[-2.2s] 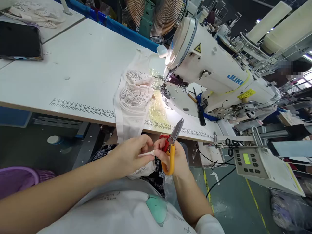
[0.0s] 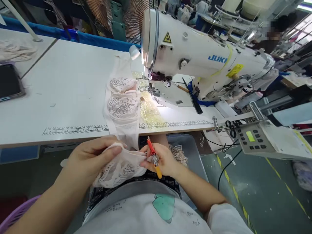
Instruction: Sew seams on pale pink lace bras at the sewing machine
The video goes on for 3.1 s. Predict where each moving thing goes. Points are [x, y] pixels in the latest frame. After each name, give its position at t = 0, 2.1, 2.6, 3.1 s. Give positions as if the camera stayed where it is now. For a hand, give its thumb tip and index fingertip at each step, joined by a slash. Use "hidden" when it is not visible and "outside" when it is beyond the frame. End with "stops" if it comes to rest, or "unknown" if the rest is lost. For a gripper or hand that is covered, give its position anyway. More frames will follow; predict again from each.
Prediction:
scissors with red and orange handles: [155, 159] hidden hidden [172, 154]
pale pink lace bra: [119, 168] hidden hidden [131, 176]

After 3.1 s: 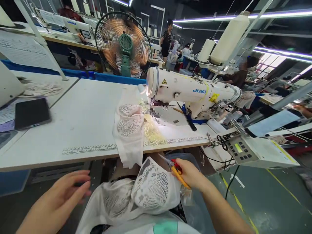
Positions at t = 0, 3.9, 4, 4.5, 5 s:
scissors with red and orange handles: [175, 169] [142, 178] [143, 169] [135, 160] [133, 161]
pale pink lace bra: [139, 194] [144, 200] [143, 194] [145, 182] [143, 185]
right hand: [172, 175]/[175, 174] [149, 177]/[150, 176] [152, 174]/[152, 171] [145, 166]/[150, 160] [142, 166]/[148, 160]

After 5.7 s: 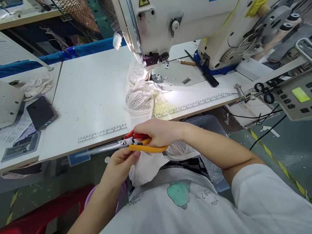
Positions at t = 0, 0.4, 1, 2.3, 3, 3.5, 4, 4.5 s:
scissors with red and orange handles: [131, 143] [164, 158] [160, 160] [197, 144] [165, 157] [169, 157] [170, 164] [178, 157]
pale pink lace bra: [149, 162] [139, 167] [138, 168] [162, 155] [153, 164] [149, 161] [151, 159] [150, 163]
left hand: [140, 152]/[141, 154] [133, 150]/[133, 156] [135, 153]/[134, 159] [145, 161]/[146, 165] [148, 163]/[152, 166] [138, 165]/[141, 165] [144, 152]/[144, 153] [137, 170]/[142, 169]
right hand: [140, 148]/[145, 139] [162, 179]/[173, 160] [151, 179]/[166, 163] [187, 146]/[190, 150] [159, 164]/[168, 160] [162, 161]/[165, 160] [168, 161]/[166, 165] [172, 160]/[172, 160]

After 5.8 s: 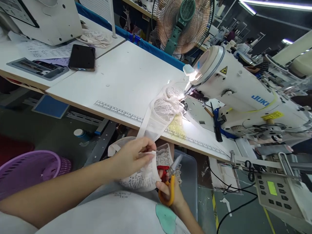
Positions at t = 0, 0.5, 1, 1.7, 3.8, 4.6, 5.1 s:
scissors with red and orange handles: [169, 177] [186, 160] [188, 161] [166, 163] [167, 163] stops
pale pink lace bra: [142, 174] [164, 168] [163, 167] [145, 167] [146, 165] [149, 166] [144, 162]
left hand: [151, 154]/[153, 152] [164, 159]/[172, 152] [171, 160]/[167, 166] [160, 150]/[148, 154] [145, 151]/[141, 157] [145, 150]/[142, 158] [150, 146]/[144, 150]
right hand: [157, 184]/[159, 181] [170, 166]/[172, 157] [170, 161]/[177, 160] [166, 178]/[162, 174] [157, 170]/[173, 168] [159, 169]/[177, 171] [154, 174]/[161, 162]

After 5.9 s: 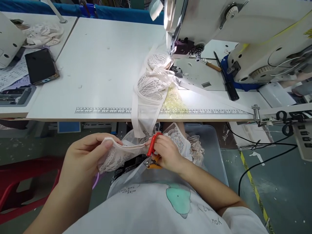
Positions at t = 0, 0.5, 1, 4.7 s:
scissors with red and orange handles: [151, 156] [146, 158] [156, 161] [207, 93]
pale pink lace bra: [122, 155] [118, 158] [116, 163] hidden
left hand: [117, 142]/[116, 144] [109, 147]/[112, 150] [101, 146]/[103, 150] unknown
right hand: [150, 153]/[148, 154] [149, 151]/[149, 156] [154, 157]/[153, 162] [208, 95]/[209, 95]

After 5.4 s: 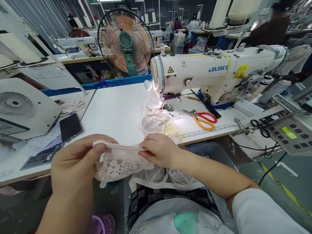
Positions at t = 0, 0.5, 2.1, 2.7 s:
pale pink lace bra: [119, 162] [126, 173] [137, 190] [158, 182]
left hand: [108, 145]/[107, 143] [108, 162]/[106, 159] [121, 175]/[120, 174] [157, 181]/[161, 182]
right hand: [139, 152]/[140, 152] [144, 176]/[146, 169] [153, 183]/[156, 184] [157, 183]/[156, 177]

